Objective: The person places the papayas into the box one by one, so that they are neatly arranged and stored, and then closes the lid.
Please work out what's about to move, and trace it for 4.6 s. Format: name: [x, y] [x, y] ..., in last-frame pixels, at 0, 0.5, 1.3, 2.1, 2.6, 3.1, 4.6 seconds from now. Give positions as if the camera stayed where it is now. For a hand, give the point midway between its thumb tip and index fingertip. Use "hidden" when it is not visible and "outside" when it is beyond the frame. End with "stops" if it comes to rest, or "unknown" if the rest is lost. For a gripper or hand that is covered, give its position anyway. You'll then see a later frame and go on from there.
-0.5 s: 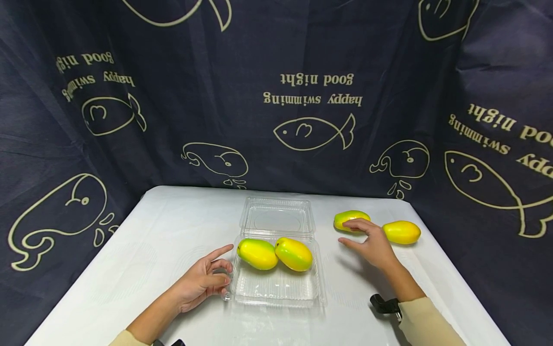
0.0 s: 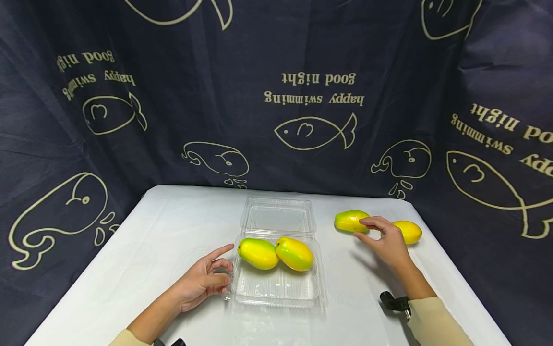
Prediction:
right hand: [360, 230] [374, 226] [387, 223] [396, 222] [399, 223] [403, 226] [407, 231]

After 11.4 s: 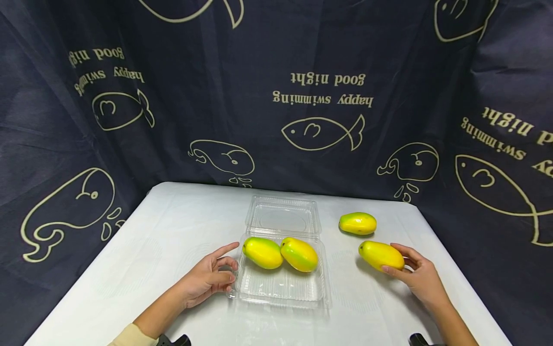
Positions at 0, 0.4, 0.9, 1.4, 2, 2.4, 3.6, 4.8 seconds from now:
yellow-green papaya: [381, 257] [377, 259] [374, 260] [370, 260] [366, 262] [362, 264] [349, 267] [333, 268]
right hand: [390, 257] [386, 259] [383, 261] [379, 262] [375, 264] [370, 265] [358, 268] [340, 270]

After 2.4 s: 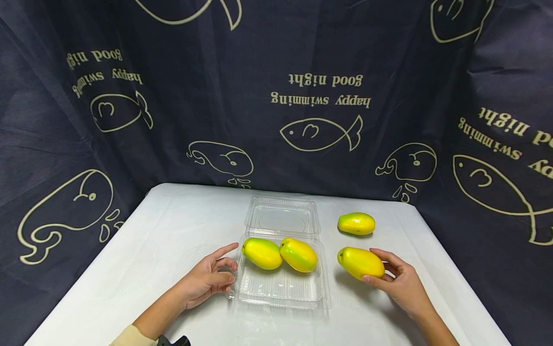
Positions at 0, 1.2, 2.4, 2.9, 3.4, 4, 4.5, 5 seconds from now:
yellow-green papaya: [361, 264] [348, 267] [332, 268] [325, 266] [317, 267] [309, 269] [302, 270] [296, 271]
right hand: [369, 265] [357, 268] [339, 270] [333, 268] [325, 267] [318, 269] [309, 270] [304, 272]

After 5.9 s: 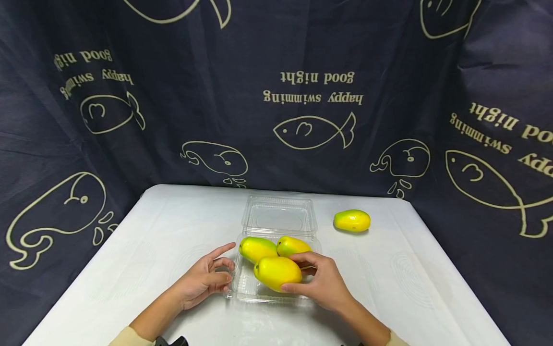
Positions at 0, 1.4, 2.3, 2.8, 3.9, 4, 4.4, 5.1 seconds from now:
yellow-green papaya: [277, 274] [265, 275] [261, 277] [257, 278] stops
right hand: [286, 275] [273, 275] [267, 279] [266, 281] [270, 283] [270, 283] [273, 280] [286, 271]

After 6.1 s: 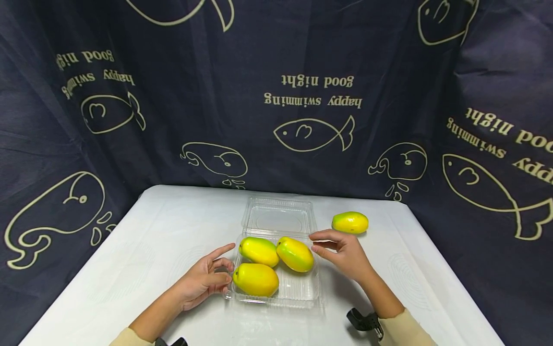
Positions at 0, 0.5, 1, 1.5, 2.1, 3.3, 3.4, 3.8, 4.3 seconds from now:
right hand: [313, 246] [326, 231] [340, 220] [350, 214] [352, 214] [356, 219] stops

